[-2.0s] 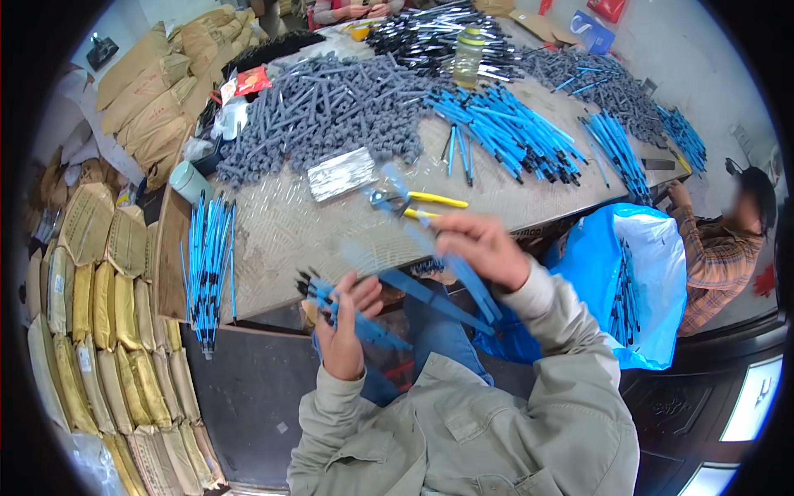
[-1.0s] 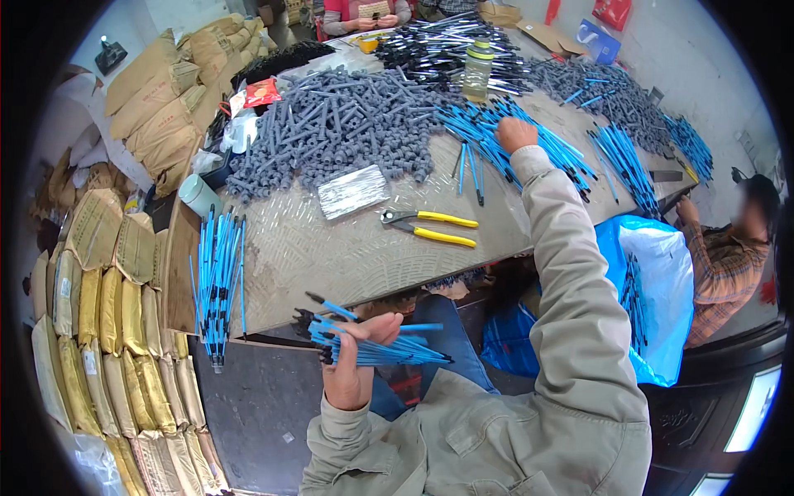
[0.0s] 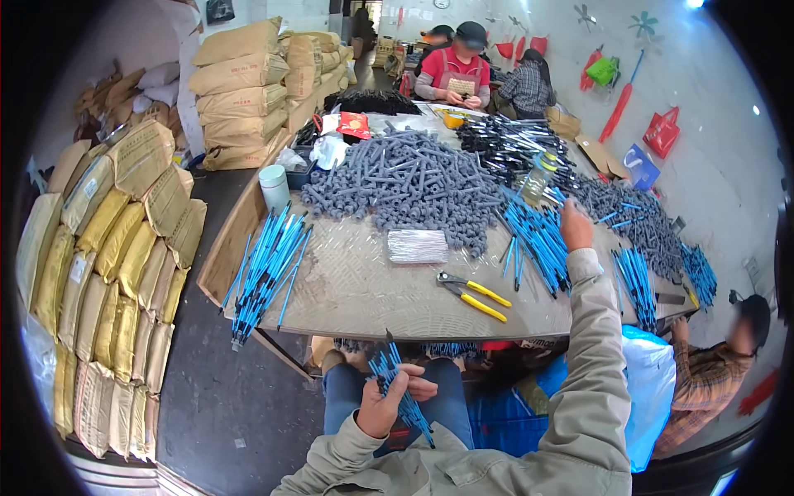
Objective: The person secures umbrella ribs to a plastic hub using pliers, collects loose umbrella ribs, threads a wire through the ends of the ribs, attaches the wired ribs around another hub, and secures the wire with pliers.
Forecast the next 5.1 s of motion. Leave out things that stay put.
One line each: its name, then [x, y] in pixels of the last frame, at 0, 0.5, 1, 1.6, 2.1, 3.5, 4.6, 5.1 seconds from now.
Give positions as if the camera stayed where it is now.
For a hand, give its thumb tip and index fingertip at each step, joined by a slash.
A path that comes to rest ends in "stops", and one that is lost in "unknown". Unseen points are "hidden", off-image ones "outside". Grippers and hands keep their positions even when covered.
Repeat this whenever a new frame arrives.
bundle of blue umbrella ribs: [399, 391] [388, 394] [380, 391] [364, 358] [368, 377] [369, 361] [371, 419] [391, 388]
blue umbrella rib: [558, 205] [502, 125] [502, 128] [416, 330] [377, 364] hidden hidden hidden
left hand: [399, 369]/[418, 373] [388, 373]/[406, 378] [380, 372]/[399, 379] [349, 339]/[359, 325] [346, 362]/[350, 349] [360, 337]/[367, 328] [344, 454]/[358, 440] [399, 381]/[403, 373]
right hand: [562, 209]/[568, 207] [493, 140]/[493, 144] [497, 146]/[496, 151] [437, 368]/[441, 361] [421, 403]/[421, 393] [445, 385]/[449, 381] [523, 252]/[531, 250] [575, 214]/[576, 214]

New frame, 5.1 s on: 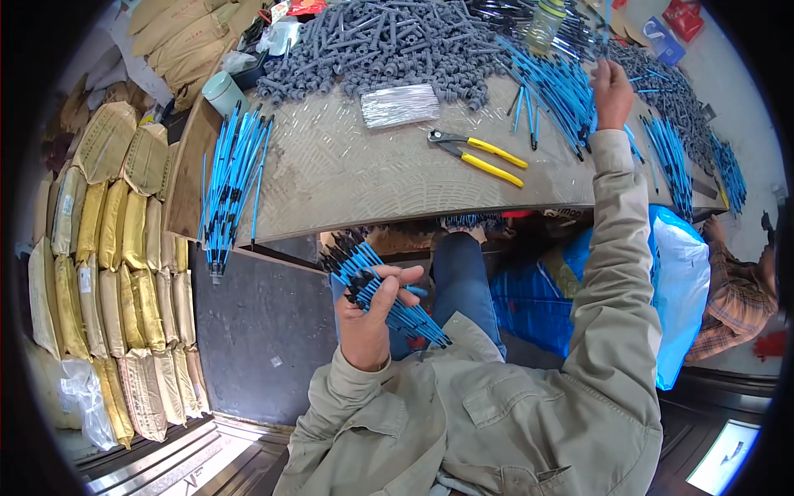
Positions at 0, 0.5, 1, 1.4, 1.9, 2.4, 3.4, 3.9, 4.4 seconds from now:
bundle of blue umbrella ribs: [382, 291] [398, 290] [393, 262] [364, 273] [415, 287] [423, 284] [365, 377] [388, 230] [384, 206]
blue umbrella rib: [595, 81] [601, 130] [448, 250] [404, 263] hidden hidden hidden hidden hidden
left hand: [389, 281]/[396, 269] [403, 280]/[412, 272] [393, 245]/[404, 235] [378, 266]/[380, 257] [435, 299]/[434, 279] [441, 301]/[442, 283] [376, 334]/[420, 318] [410, 259]/[421, 238] [396, 210]/[412, 200]
right hand: [598, 64]/[598, 65] [600, 123]/[596, 128] [477, 286]/[474, 267] [434, 289]/[424, 273] [426, 288]/[418, 264] [410, 299]/[401, 281] [429, 321]/[368, 274] [456, 77]/[428, 87] [399, 97]/[401, 96]

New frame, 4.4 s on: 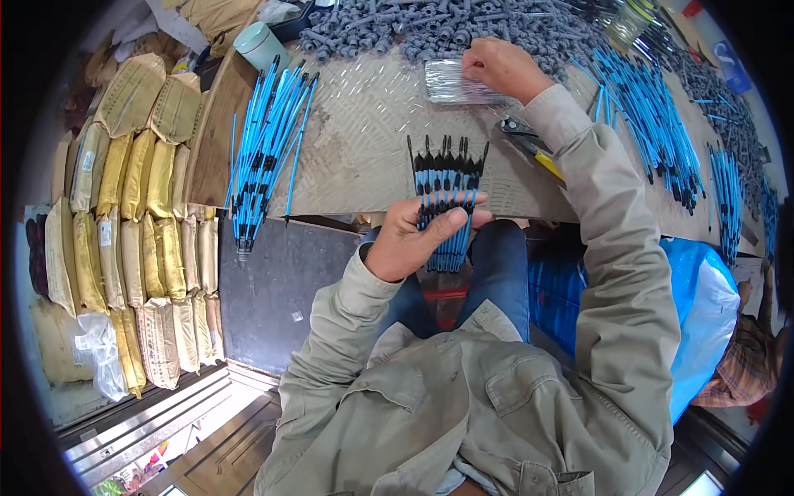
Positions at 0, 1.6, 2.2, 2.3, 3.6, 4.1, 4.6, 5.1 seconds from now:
thin metal wire: hidden [487, 195] [472, 196] [471, 196] [447, 196] [445, 189] [429, 188] [426, 190]
left hand: [461, 214]/[479, 201] [465, 224]/[478, 199] [460, 222]/[476, 200] [459, 221]/[475, 200] [471, 234]/[478, 213] stops
right hand: [470, 70]/[472, 68] [498, 201]/[497, 187] [496, 199]/[493, 184] [496, 198]/[494, 184] [494, 146]/[482, 125] [474, 63]/[472, 61] [520, 174]/[505, 161] [530, 177]/[507, 153]

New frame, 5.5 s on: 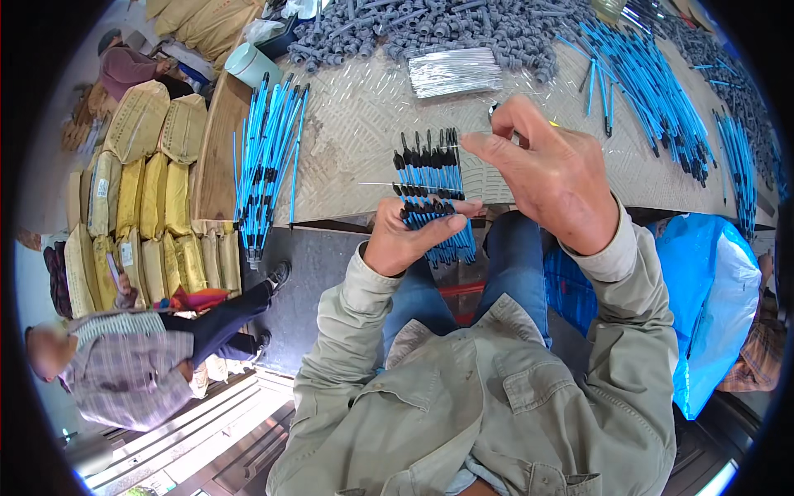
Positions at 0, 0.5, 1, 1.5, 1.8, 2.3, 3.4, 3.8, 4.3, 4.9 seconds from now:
thin metal wire: [413, 187] [418, 185] [418, 195] [415, 184] [414, 189] [419, 194] [422, 190] [420, 192] [419, 205] [426, 208]
thin metal wire: [457, 145] [461, 145] [463, 161] [456, 154] [447, 156] [436, 157] [435, 158] [431, 159] [413, 167] [423, 167]
left hand: [463, 224]/[473, 208] [464, 223]/[474, 207] [463, 229]/[473, 213] [456, 225]/[466, 209] [458, 224]/[468, 208] [459, 230]/[468, 211] [458, 235]/[469, 209] [458, 232]/[467, 210] [453, 241]/[462, 214] [461, 237]/[470, 208]
right hand: [513, 161]/[479, 141] [515, 168]/[483, 145] [480, 173]/[455, 152] [474, 172]/[449, 158] [462, 171]/[446, 156] [451, 170]/[432, 156] [451, 173]/[424, 155] [450, 168]/[417, 158] [425, 184]/[407, 167] [448, 169]/[450, 155]

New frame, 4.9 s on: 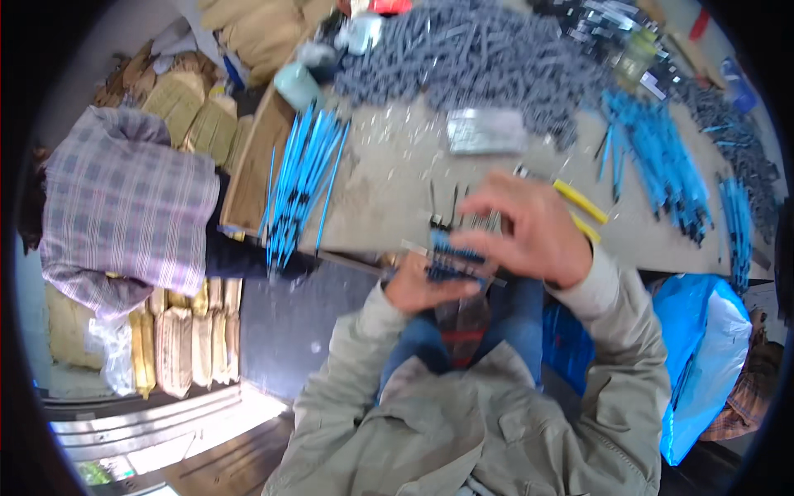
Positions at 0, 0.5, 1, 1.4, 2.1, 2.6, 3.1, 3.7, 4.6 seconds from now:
bundle of blue umbrella ribs: [453, 252] [458, 265] [463, 266] [457, 277] [455, 281] [456, 290] [455, 288] [456, 292] [441, 291]
thin metal wire: [447, 263] [451, 265] [463, 284] [458, 319] [462, 305] [463, 300] [457, 307] [461, 319] [436, 322]
thin metal wire: [453, 229] [462, 240] [461, 244] [454, 286] [458, 281] [463, 280] [454, 284] [458, 297] [432, 303]
left hand: [474, 292]/[485, 267] [473, 297]/[482, 265] [475, 307]/[489, 288] [465, 323]/[480, 302] [452, 341]/[478, 294] [395, 340]/[403, 271] [429, 284]/[482, 244] [450, 263]/[481, 240] [436, 264]/[469, 242]
right hand: [474, 234]/[477, 222] [499, 255]/[503, 250] [476, 277]/[446, 241] [468, 271]/[444, 238] [470, 258]/[451, 228] [472, 251]/[455, 221] [469, 216]/[455, 198] [486, 124]/[490, 123] [489, 211]/[491, 209]

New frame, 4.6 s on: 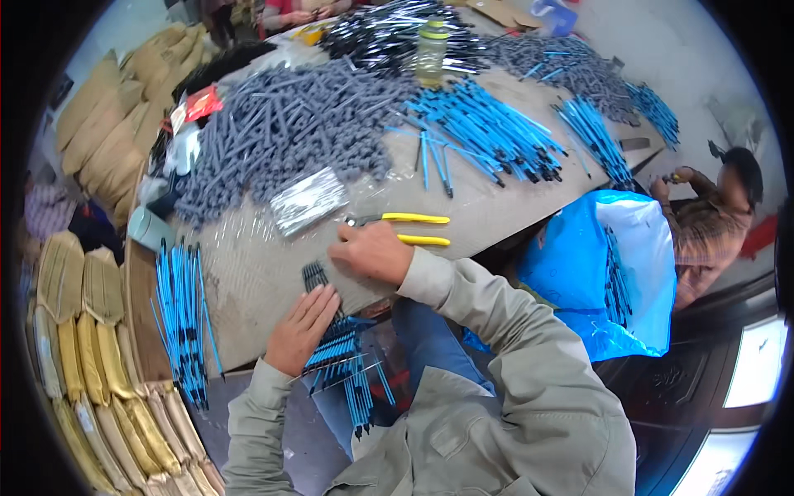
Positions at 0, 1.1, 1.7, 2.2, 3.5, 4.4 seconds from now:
bundle of blue umbrella ribs: [337, 347] [352, 338] [353, 335] [348, 336] [348, 327] [424, 325]
thin metal wire: [347, 376] [374, 360] [377, 355] [355, 343] [355, 354] hidden
thin metal wire: [335, 361] [359, 343] [363, 338] [345, 317] [341, 282] hidden
thin metal wire: [328, 258] [336, 242] [324, 250] hidden hidden hidden
left hand: [322, 326]/[338, 293] [342, 348]/[344, 286] [333, 354]/[347, 284] [359, 352]/[350, 291] [363, 325]/[346, 288] [440, 361]/[440, 343]
right hand: [346, 257]/[347, 254] [350, 240]/[350, 234] [342, 241]/[342, 235] [382, 391]/[358, 366] [356, 311]/[351, 271] [404, 332]/[389, 320]

